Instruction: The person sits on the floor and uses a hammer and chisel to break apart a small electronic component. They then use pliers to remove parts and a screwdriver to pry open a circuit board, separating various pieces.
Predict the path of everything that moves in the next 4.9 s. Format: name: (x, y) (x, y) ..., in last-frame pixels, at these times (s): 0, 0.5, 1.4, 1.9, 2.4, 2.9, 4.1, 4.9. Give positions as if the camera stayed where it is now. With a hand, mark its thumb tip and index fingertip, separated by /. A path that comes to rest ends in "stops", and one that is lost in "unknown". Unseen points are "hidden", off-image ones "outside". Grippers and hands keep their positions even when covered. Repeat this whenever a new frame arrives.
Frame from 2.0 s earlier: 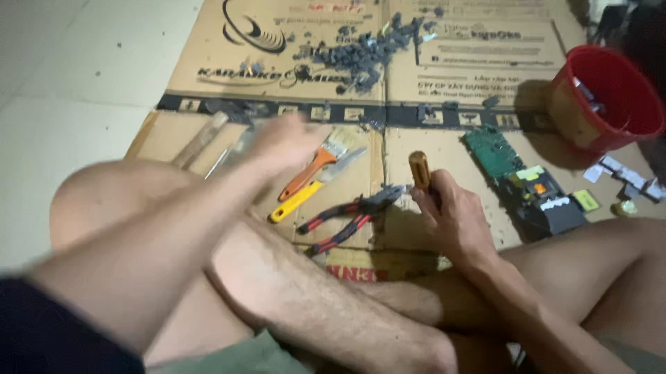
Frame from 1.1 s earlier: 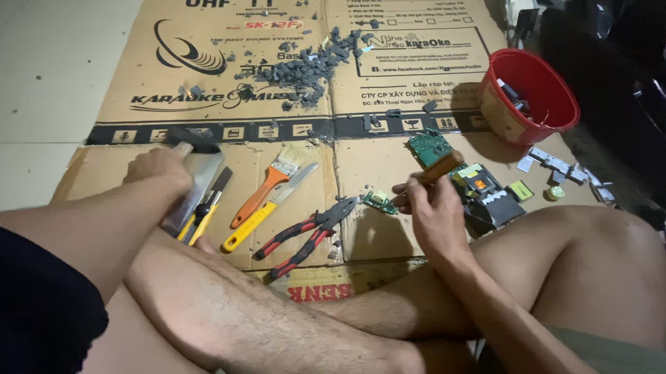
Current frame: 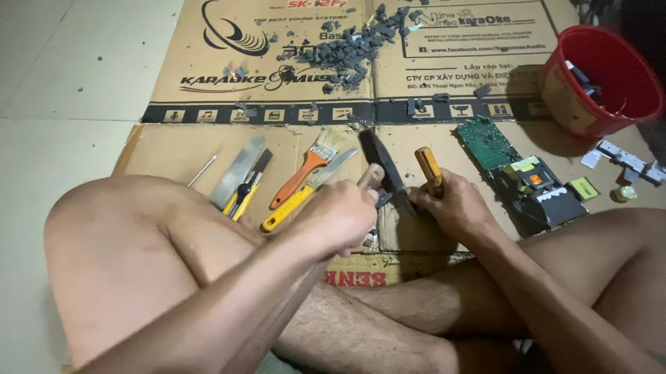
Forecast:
wooden-handled hammer: (367, 182) (388, 183) (402, 174) (405, 175) (404, 175) (406, 175) (356, 154) (369, 213)
amber-handled screwdriver: (433, 178) (436, 181) (472, 162) (449, 163) (448, 165) (436, 165) (426, 167) (448, 166)
small green circuit board: (410, 195) hidden hidden hidden hidden hidden (403, 209) (403, 209)
small yellow transformer: (417, 193) (417, 193) (417, 193) (417, 193) hidden hidden (405, 202) (407, 205)
left hand: (367, 199)/(362, 227) (396, 208)/(377, 213) (390, 205)/(387, 204) (391, 202)/(386, 200) (391, 201)/(387, 201) (395, 200)/(390, 201) (374, 166)/(355, 173) (369, 218)/(362, 227)
right hand: (410, 198)/(425, 196) (405, 206)/(421, 202) (461, 167)/(451, 174) (445, 166)/(439, 164) (440, 172)/(433, 170) (429, 179)/(432, 178) (424, 181)/(426, 177) (442, 179)/(447, 168)

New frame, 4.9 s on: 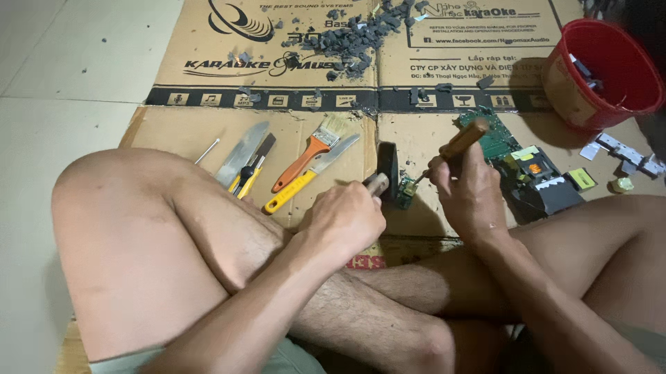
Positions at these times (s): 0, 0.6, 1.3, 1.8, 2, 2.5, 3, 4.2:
wooden-handled hammer: (373, 187) (357, 185) (347, 173) (325, 208) stops
amber-handled screwdriver: (450, 152) (419, 171) (416, 177) (425, 175) (423, 174) (468, 150) (445, 155) (441, 156)
left hand: (371, 200)/(363, 210) (366, 208)/(357, 194) (360, 191)/(355, 172) (390, 185)/(394, 167) (384, 191)/(391, 177) (388, 188)/(392, 187) (386, 186)/(392, 185) (388, 187)/(388, 182)
right hand: (444, 164)/(448, 154) (416, 200)/(420, 186) (417, 193)/(419, 189) (420, 197)/(430, 190) (421, 195)/(432, 192) (452, 157)/(446, 164) (429, 168)/(436, 162) (418, 163)/(441, 160)

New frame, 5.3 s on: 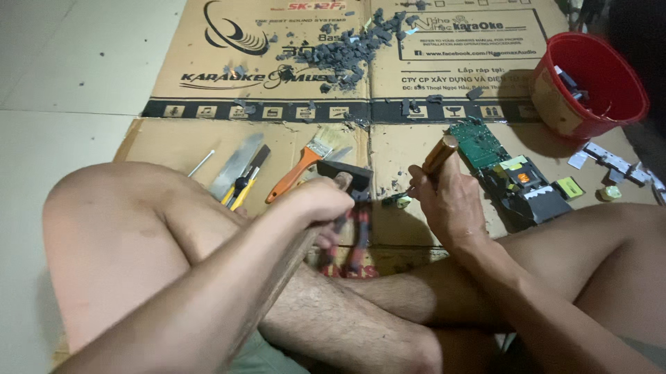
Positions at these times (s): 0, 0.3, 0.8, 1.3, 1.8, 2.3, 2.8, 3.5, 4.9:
wooden-handled hammer: (335, 189) (359, 141) (407, 150) (426, 147) (424, 108) (426, 76) (413, 128) (332, 116) (302, 154)
red and black pliers: (355, 229) (367, 212) stops
left hand: (345, 208)/(344, 215) (363, 161)/(356, 161) (407, 157)/(395, 168) (415, 169)/(409, 168) (422, 131)/(423, 90) (434, 100)/(421, 63) (412, 153)/(402, 157) (321, 128)/(316, 135) (407, 162)/(402, 163)
right hand: (415, 170)/(434, 170) (414, 171)/(433, 171) (417, 171)/(439, 160) (421, 163)/(435, 137) (440, 182)/(427, 165) (441, 189)/(431, 197) (425, 174)/(424, 161) (414, 174)/(426, 178) (419, 206)/(406, 184)

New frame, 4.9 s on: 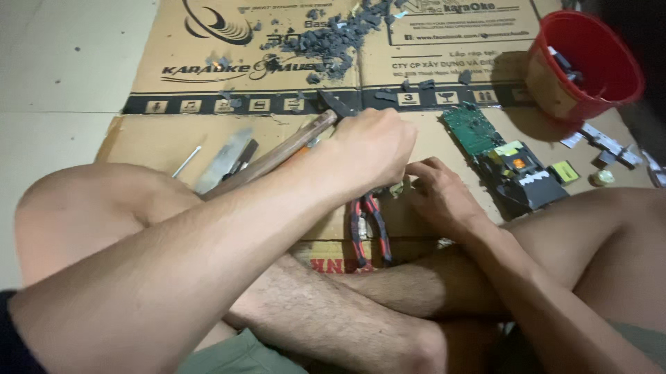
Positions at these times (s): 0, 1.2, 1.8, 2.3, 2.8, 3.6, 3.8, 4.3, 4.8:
amber-handled screwdriver: hidden (385, 197) (385, 194) (385, 198) (388, 203) (377, 209) (381, 205) stops
small green circuit board: (399, 188) (396, 185) (395, 179) (402, 185) (404, 186) (390, 198) (393, 195) (391, 196) (386, 198)
small yellow transformer: (396, 188) (394, 179) (395, 169) (402, 175) (408, 179) (391, 191) (393, 188) (394, 190) (389, 190)
left hand: (399, 151)/(395, 152) (381, 207)/(369, 230) (380, 197)/(383, 227) (388, 209)/(377, 227) (384, 198)/(387, 229) (385, 216)/(363, 235) (387, 210)/(370, 232) (389, 214)/(374, 231) (379, 196)/(361, 210)
right hand: (414, 196)/(399, 173) (400, 176)/(395, 188) (403, 178)/(392, 192) (399, 183)/(394, 195) (411, 189)/(400, 184) (391, 204)/(385, 210) (394, 203)/(391, 214) (393, 205)/(386, 216) (389, 203)/(391, 221)

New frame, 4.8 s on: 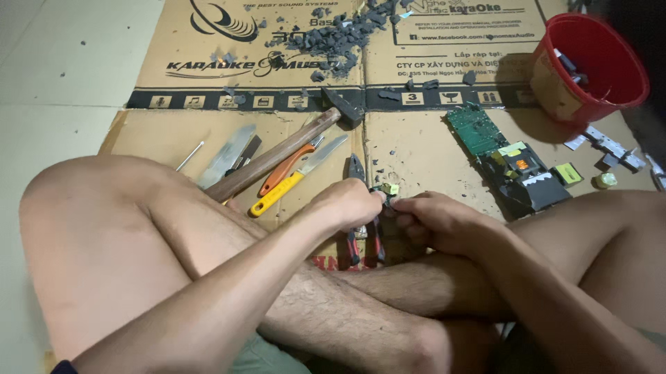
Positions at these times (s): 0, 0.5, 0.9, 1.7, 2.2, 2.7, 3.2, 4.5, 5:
amber-handled screwdriver: (388, 202) (391, 201) (357, 195) (298, 185) stops
red and black pliers: (363, 223) (363, 223) (363, 223) (351, 198) (345, 177) (340, 178) (355, 202) (380, 203) (401, 210)
small green circuit board: (388, 197) (401, 184) (403, 182) (412, 181) (404, 182) (394, 188) (392, 195) (417, 166) (429, 160)
small yellow transformer: (391, 189) (402, 175) (405, 175) (412, 174) (403, 175) (390, 183) (387, 189) (392, 149) (408, 150)
left hand: (382, 194)/(363, 208) (395, 189)/(393, 207) (348, 200)/(330, 199) (337, 216)/(330, 215) (341, 202)/(334, 173) (336, 198)/(334, 165) (338, 212)/(327, 211) (388, 196)/(400, 202) (412, 213)/(422, 219)
right hand: (391, 202)/(393, 220) (412, 187)/(406, 194) (414, 184)/(413, 190) (424, 177)/(416, 190) (413, 182)/(407, 196) (404, 188)/(400, 203) (404, 189)/(394, 200) (425, 170)/(419, 181) (444, 170)/(439, 175)

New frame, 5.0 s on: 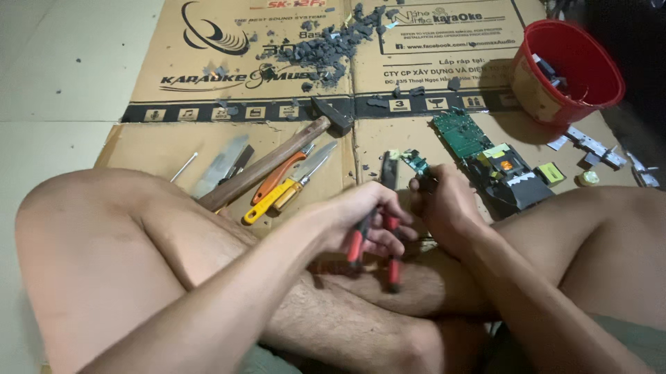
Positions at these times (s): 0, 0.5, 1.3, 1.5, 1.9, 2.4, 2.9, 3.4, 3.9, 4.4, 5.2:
red and black pliers: (381, 211) (333, 183) (316, 196) stops
small green circuit board: (416, 164) (398, 160) (386, 201) (383, 193) hidden hidden hidden hidden (400, 194) stops
small yellow transformer: (393, 155) (379, 146) (360, 205) (358, 218) (363, 200) (368, 202) (371, 200) (366, 208) (362, 216) (370, 206) (379, 199)
left hand: (399, 215)/(409, 220) (341, 198)/(326, 192) (363, 214)/(358, 206) (363, 229)/(365, 231) (361, 212)/(354, 196) (366, 216)/(364, 197) (370, 215)/(366, 194) (369, 199)/(363, 202) (367, 205)/(362, 201) (367, 203)/(371, 192) (371, 200)/(373, 192)
right hand: (431, 173)/(427, 178) (413, 167)/(398, 170) (372, 200)/(370, 204) (374, 198)/(381, 195) (402, 176)/(411, 168) (373, 202)/(372, 212) (378, 192)/(369, 201) (379, 207)/(374, 211) (369, 211)/(364, 214) (386, 204)/(374, 212) (388, 203)/(379, 203)

